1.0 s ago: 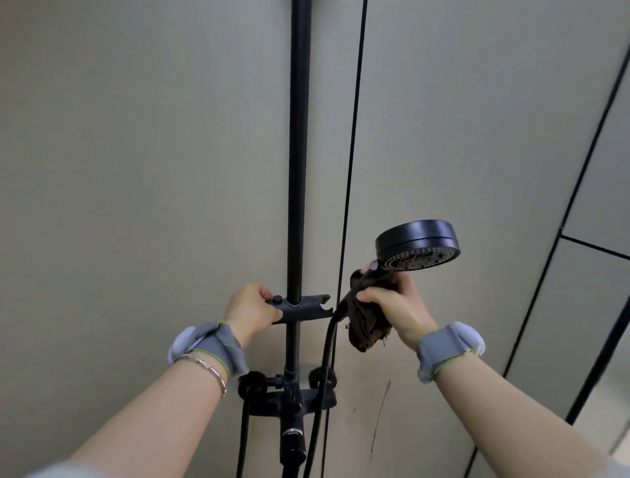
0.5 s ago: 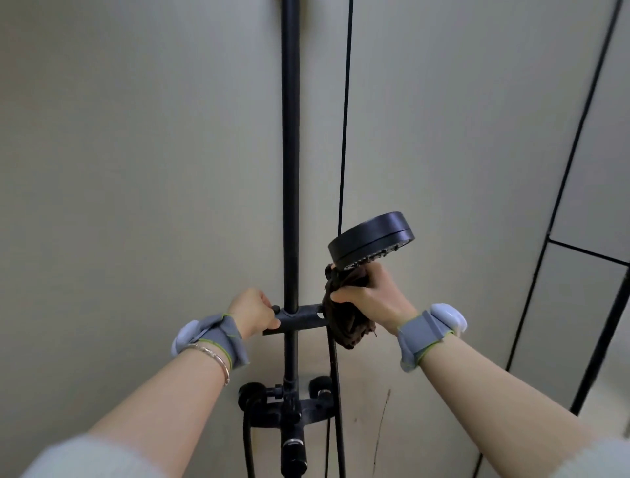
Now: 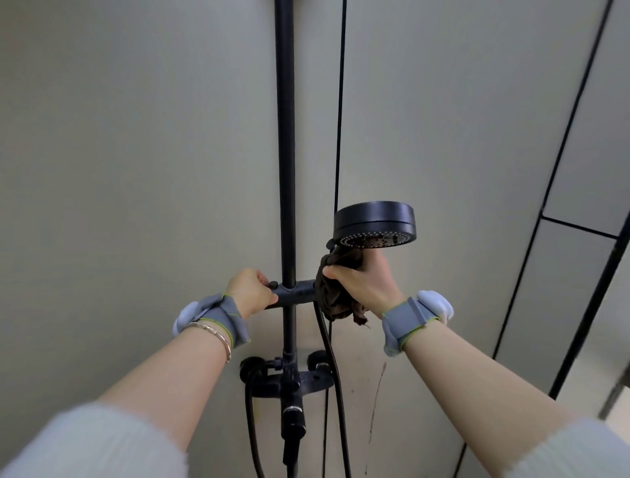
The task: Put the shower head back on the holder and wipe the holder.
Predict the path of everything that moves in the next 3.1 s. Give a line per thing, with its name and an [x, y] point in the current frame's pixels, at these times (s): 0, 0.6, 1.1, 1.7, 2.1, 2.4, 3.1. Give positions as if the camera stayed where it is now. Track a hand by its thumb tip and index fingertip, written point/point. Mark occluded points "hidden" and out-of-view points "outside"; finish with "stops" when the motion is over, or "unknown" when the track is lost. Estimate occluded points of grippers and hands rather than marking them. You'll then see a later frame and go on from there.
black handheld shower head: [373, 227] [362, 243] stops
dark brown cloth: [339, 286] [335, 299] [336, 304] [332, 319] [345, 325] [334, 341] [294, 327]
left hand: [272, 296]/[268, 287] [272, 296]/[268, 286] [273, 297]/[267, 285] [271, 298]/[265, 286] [289, 276]/[291, 278] [328, 283]/[362, 316] [288, 287]/[323, 314]
right hand: [327, 268]/[328, 261] [323, 280]/[325, 268] [320, 282]/[322, 279] [325, 282]/[327, 266] [342, 296]/[344, 285] [330, 298]/[334, 294] [308, 346]/[292, 295]

